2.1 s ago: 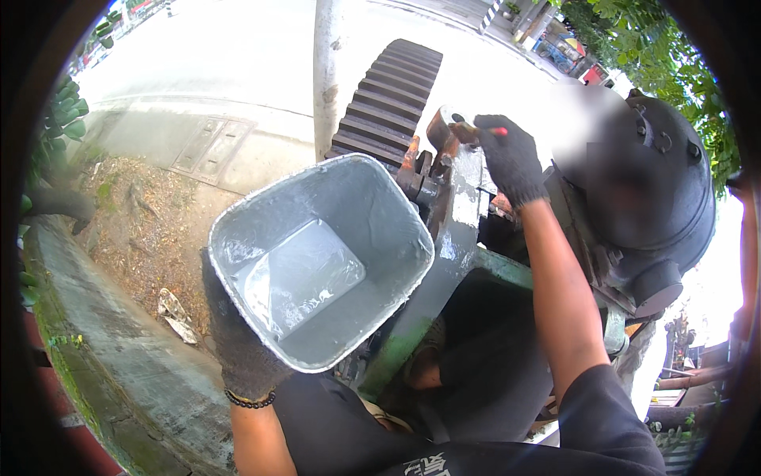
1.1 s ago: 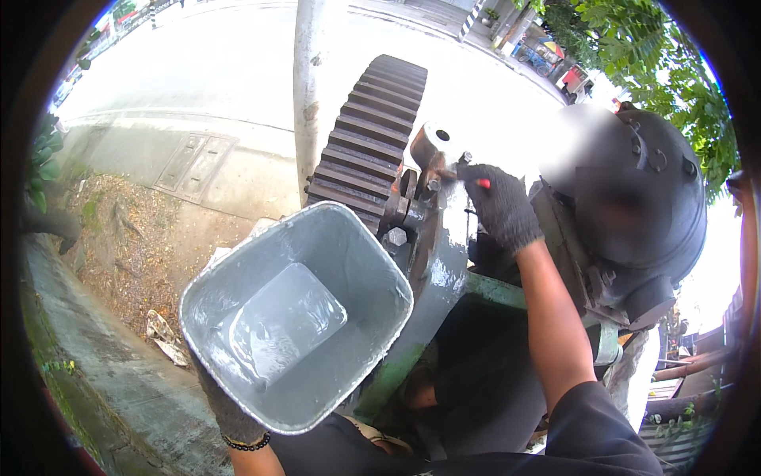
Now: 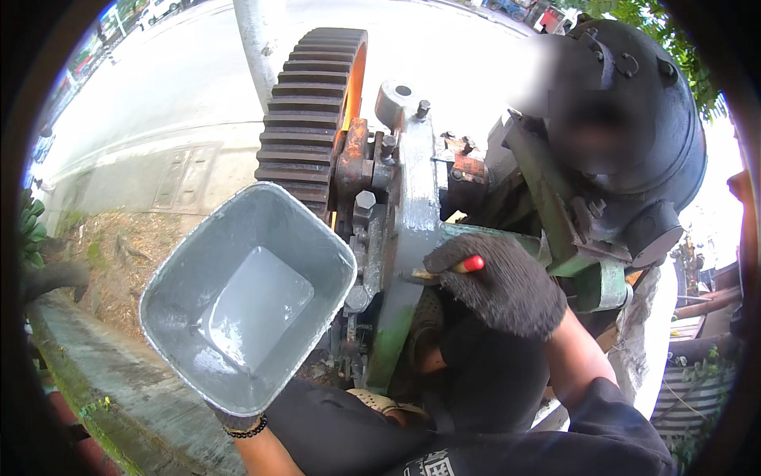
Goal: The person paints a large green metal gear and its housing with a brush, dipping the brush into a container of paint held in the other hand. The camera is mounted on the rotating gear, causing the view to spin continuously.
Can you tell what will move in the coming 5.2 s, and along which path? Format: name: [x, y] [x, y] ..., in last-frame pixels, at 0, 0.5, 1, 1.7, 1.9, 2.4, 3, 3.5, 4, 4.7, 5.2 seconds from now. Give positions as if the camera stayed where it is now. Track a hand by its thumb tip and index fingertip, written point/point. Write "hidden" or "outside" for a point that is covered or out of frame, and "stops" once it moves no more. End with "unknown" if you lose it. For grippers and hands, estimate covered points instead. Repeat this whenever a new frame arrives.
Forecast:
plastic paint tub: [247, 297] [243, 287] [245, 287] [235, 278] [232, 278] [231, 278] [235, 278] [230, 274] [229, 276] [235, 277] [246, 283]
paintbrush with red-tipped handle: [440, 271] [427, 224] [423, 277] [423, 280] [408, 340] [410, 327] [386, 371] [415, 313] [406, 335] [402, 356] [463, 275]
left hand: [241, 342]/[200, 326] [256, 346]/[212, 320] [257, 346]/[213, 319] [243, 336]/[206, 313] [234, 342]/[204, 319] [238, 339]/[208, 321] [236, 343]/[210, 321] [256, 345]/[213, 316] [230, 345]/[207, 324] [248, 339]/[216, 319] [267, 342]/[227, 319]
right hand: [446, 276]/[438, 260] [441, 250]/[418, 217] [430, 285]/[427, 265] [424, 291]/[416, 267] [408, 362]/[399, 346] [416, 345]/[405, 324] [398, 386]/[389, 377] [411, 335]/[401, 312] [411, 355]/[398, 333] [410, 369]/[394, 354] [460, 287]/[449, 268]

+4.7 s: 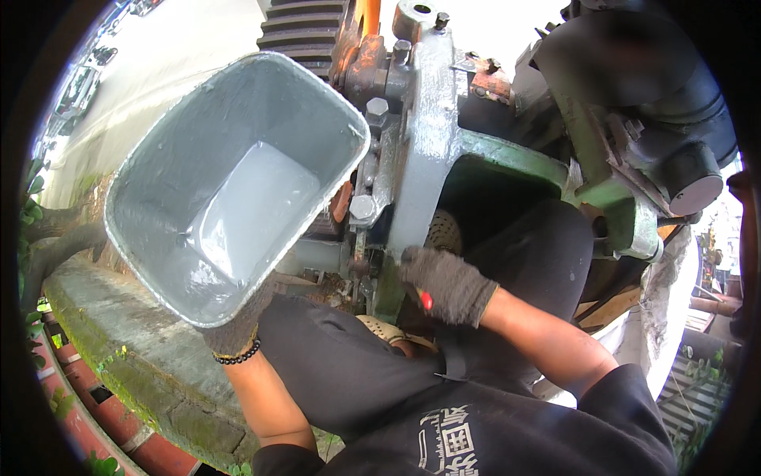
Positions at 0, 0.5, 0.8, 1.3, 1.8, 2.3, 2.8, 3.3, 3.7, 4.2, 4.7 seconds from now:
plastic paint tub: [235, 189] [244, 192] [237, 191] [223, 180] [247, 140] [261, 121] [245, 140] [242, 145] [245, 143] [247, 150] [254, 154]
paintbrush with red-tipped handle: [411, 280] [481, 183] [517, 137] [489, 173] [518, 168] [522, 48] [573, 177] [524, 56] [505, 27] [565, 177] [544, 42]
left hand: [248, 256]/[213, 234] [265, 256]/[221, 229] [258, 253]/[213, 227] [250, 260]/[210, 242] [261, 225]/[208, 210] [265, 159]/[194, 137] [247, 171]/[180, 149] [251, 202]/[195, 169] [227, 213]/[192, 176] [211, 214]/[192, 176] [172, 237]/[198, 171]
right hand: [419, 295]/[404, 277] [477, 198]/[466, 173] [508, 141]/[511, 118] [486, 194]/[483, 168] [522, 185]/[511, 158] [526, 48]/[519, 44] [593, 174]/[576, 162] [535, 61]/[531, 61] [504, 34]/[515, 29] [578, 176]/[572, 166] [532, 51]/[543, 43]

